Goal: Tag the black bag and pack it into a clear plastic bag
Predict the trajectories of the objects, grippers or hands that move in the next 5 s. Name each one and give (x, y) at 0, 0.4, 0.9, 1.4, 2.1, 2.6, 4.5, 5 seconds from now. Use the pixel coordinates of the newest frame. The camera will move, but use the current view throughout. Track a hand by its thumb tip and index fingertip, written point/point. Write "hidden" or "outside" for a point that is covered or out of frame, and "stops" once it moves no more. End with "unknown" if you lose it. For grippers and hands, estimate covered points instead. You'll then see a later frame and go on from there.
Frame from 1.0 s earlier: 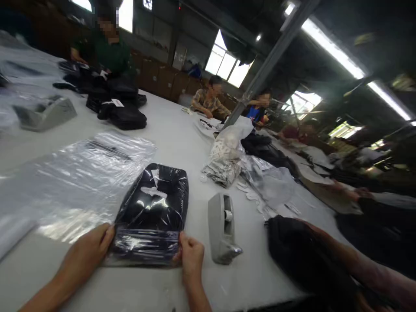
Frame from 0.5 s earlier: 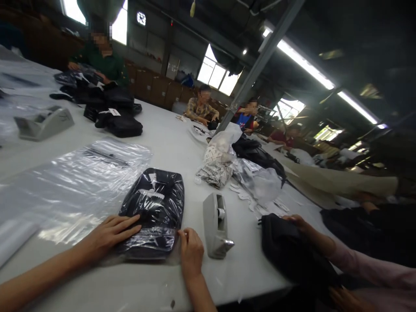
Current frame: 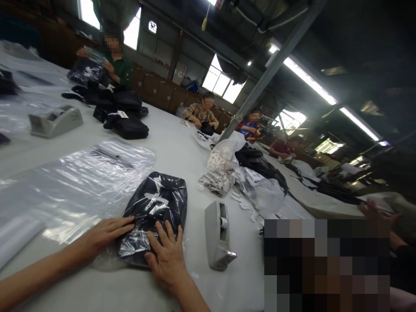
left hand: (115, 230)/(132, 224) (155, 279)/(174, 246) (150, 274)/(167, 248) (151, 270)/(168, 249) (152, 269)/(168, 249) (152, 271)/(170, 246) unknown
right hand: (149, 253)/(147, 231) (153, 253)/(155, 228) (245, 248)/(239, 244) (237, 246)/(234, 254) (234, 277)/(231, 291) (177, 235)/(173, 239) (231, 240)/(228, 249) unknown

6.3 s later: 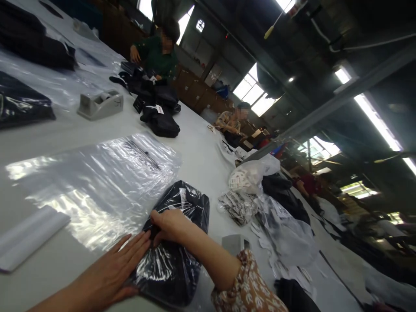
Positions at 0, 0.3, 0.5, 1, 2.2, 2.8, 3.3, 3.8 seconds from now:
black bag in clear plastic wrap: (174, 243) (174, 242) (171, 245) (174, 258) (173, 243) (169, 267) stops
white label sheet: (31, 237) (31, 237) (31, 237) (31, 237) (32, 240) outside outside hidden
left hand: (137, 282)/(151, 246) (132, 289)/(150, 252) (135, 253)/(140, 224) (219, 304)/(218, 268) (31, 226)/(36, 215) outside/(46, 268) outside unknown
right hand: (154, 242)/(155, 226) (151, 239)/(155, 220) (177, 240)/(179, 220) (195, 272)/(188, 268) (171, 263)/(183, 243) outside unknown

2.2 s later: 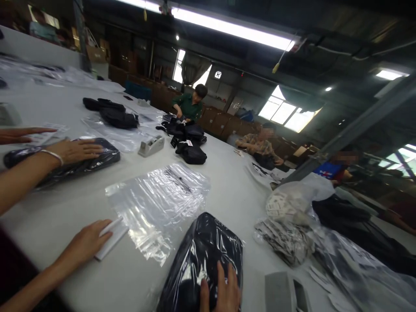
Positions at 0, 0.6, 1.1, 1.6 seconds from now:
black bag in clear plastic wrap: (205, 264) (201, 290) stops
white label sheet: (112, 237) outside outside outside
left hand: (112, 228)/(114, 222) (120, 279)/(120, 256) (82, 300)/(83, 257) outside
right hand: (203, 279)/(214, 264) outside outside outside

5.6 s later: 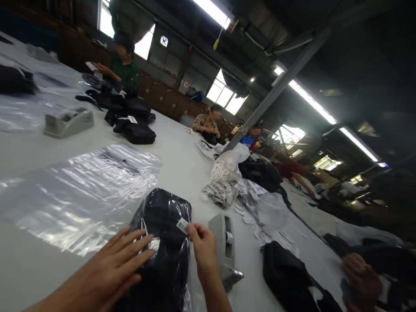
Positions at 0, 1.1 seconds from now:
black bag in clear plastic wrap: (161, 247) (159, 227)
small barcode sticker: (183, 225) (172, 208)
left hand: (131, 274)/(154, 255) (160, 263)/(177, 252)
right hand: (188, 222)/(185, 228) (176, 205)/(174, 210)

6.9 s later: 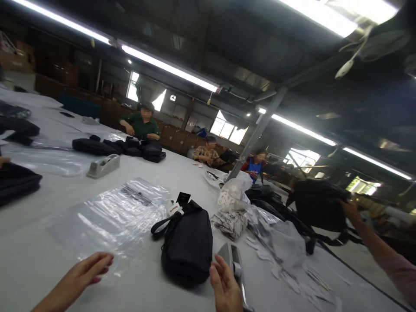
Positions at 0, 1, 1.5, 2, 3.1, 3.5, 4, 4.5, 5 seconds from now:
black bag with strap: (187, 244) (170, 275) (169, 275) (168, 274) (164, 279) (164, 277) (164, 277) (165, 276) (166, 274)
bunch of hang tags: (174, 208) (153, 233) (160, 251) (168, 273) (159, 280) (159, 261) (162, 256) (162, 259) (154, 266)
left hand: (108, 256)/(113, 258) (141, 282)/(154, 251) unknown

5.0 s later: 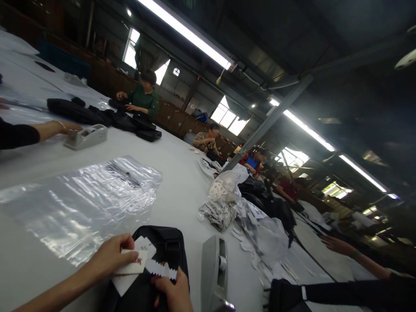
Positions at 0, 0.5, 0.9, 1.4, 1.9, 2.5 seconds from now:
black bag with strap: (148, 273) (153, 269) (150, 273) (150, 274) (148, 272) (144, 291)
bunch of hang tags: (135, 263) (133, 283) (140, 267) (150, 287) (155, 250) (154, 247)
left hand: (138, 251)/(132, 250) (139, 267)/(133, 256) (148, 255)/(147, 249) (157, 274)/(160, 261) (166, 232)/(162, 239) (108, 303)/(111, 269)
right hand: (157, 277)/(158, 269) (152, 275)/(157, 266) (179, 257)/(166, 269) (182, 258)/(169, 265) (164, 277)/(164, 281) (178, 294)/(184, 284)

